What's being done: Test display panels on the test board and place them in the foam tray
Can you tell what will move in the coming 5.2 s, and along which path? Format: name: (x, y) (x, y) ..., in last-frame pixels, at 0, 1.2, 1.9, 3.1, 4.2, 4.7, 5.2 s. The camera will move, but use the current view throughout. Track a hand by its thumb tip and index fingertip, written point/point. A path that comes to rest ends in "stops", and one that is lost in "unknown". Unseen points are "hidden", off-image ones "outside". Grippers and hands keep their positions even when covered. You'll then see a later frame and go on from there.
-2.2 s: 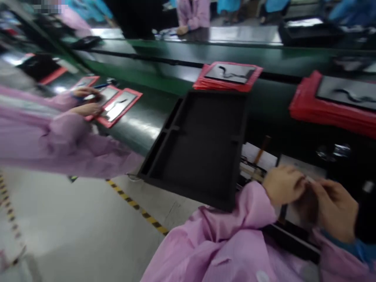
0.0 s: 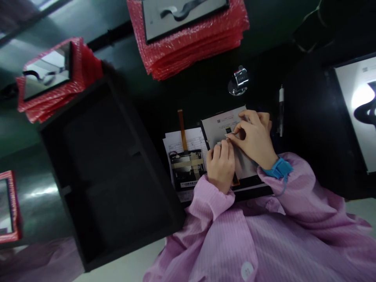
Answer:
display panel with taped flex cable: (230, 146) (230, 146) (238, 152) (233, 155) (123, 210) (138, 197) (138, 200)
left hand: (229, 150)/(229, 140) (228, 151)/(226, 135) (228, 195)/(223, 176) (221, 208)/(215, 190) (120, 250)/(120, 241) (120, 245)/(121, 239) (97, 252)/(102, 245)
right hand: (231, 135)/(237, 136) (240, 129)/(242, 125) (274, 177)/(268, 164) (285, 190)/(278, 165) (122, 192)/(115, 190) (138, 174)/(134, 167) (138, 174)/(136, 167)

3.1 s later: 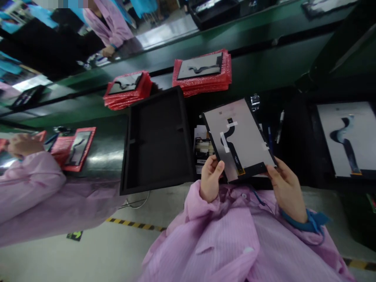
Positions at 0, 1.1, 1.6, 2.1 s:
display panel with taped flex cable: (239, 140) (157, 164) (166, 162) (165, 163)
left hand: (225, 161)/(223, 159) (147, 189)/(147, 186) (146, 189)/(144, 189) (131, 187)/(131, 188)
right hand: (267, 165)/(268, 155) (167, 147)/(165, 144) (176, 142)/(174, 139) (175, 143)/(175, 139)

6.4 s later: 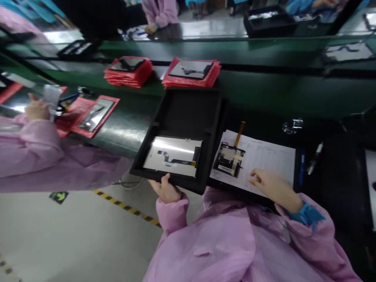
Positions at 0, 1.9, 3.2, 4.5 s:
black foam tray: (179, 137) (187, 135) stops
blue pen: (302, 168) (302, 168) hidden (196, 137)
left hand: (169, 174)/(154, 167) (164, 173)/(153, 172) (190, 193)/(198, 189) (190, 192)/(195, 183)

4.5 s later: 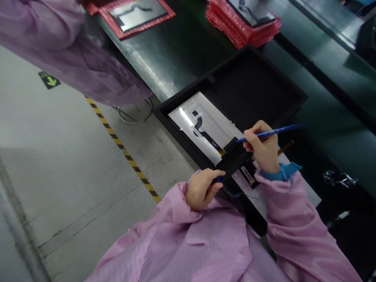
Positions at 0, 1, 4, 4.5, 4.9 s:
display panel with taped flex cable: (205, 128) (205, 128) (215, 123) (217, 120) (217, 120)
blue pen: (270, 133) (319, 220) (303, 222) stops
left hand: (221, 186)/(226, 178) (230, 188)/(215, 163) (208, 137)/(192, 126) (299, 252)/(317, 238) outside/(352, 280)
right hand: (243, 132)/(250, 141) (295, 206)/(277, 206) unknown

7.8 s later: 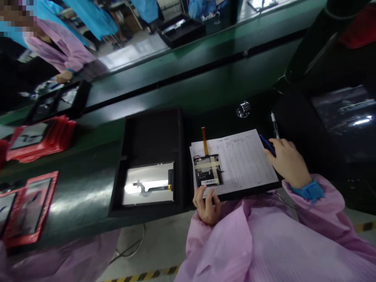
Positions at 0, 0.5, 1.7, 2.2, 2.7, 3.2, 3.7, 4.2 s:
display panel with curled flex cable: (348, 116) (348, 116) (341, 126) outside (295, 125) (235, 147) (239, 145) (235, 164)
left hand: (213, 195)/(211, 189) (219, 190)/(213, 180) (327, 193)/(340, 179) outside/(375, 124) (255, 141)/(271, 137) (218, 153)/(227, 149) (196, 177)/(221, 158) (220, 187)/(220, 183)
right hand: (263, 146)/(265, 139) (238, 114)/(248, 98) (373, 121)/outside outside (309, 183)/(300, 153) (267, 155)/(262, 146) (270, 142)/(265, 140) (264, 128)/(259, 126)

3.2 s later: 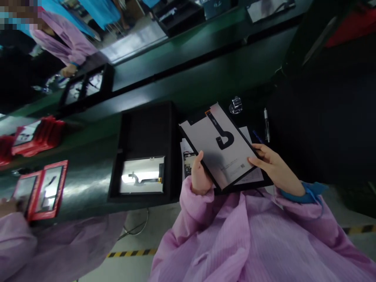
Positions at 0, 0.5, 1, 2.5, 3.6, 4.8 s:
display panel with curled flex cable: (219, 146) (221, 144) (219, 162) (226, 149) stops
left hand: (201, 151)/(211, 147) (175, 173)/(204, 156) (203, 183)/(205, 179) (222, 174)/(222, 164) (220, 153)/(215, 145) (203, 129)/(195, 133)
right hand: (247, 155)/(248, 145) (252, 142)/(250, 139) (250, 127)/(247, 125) (225, 152)/(222, 145) (215, 135)/(218, 138) (215, 144)/(216, 140)

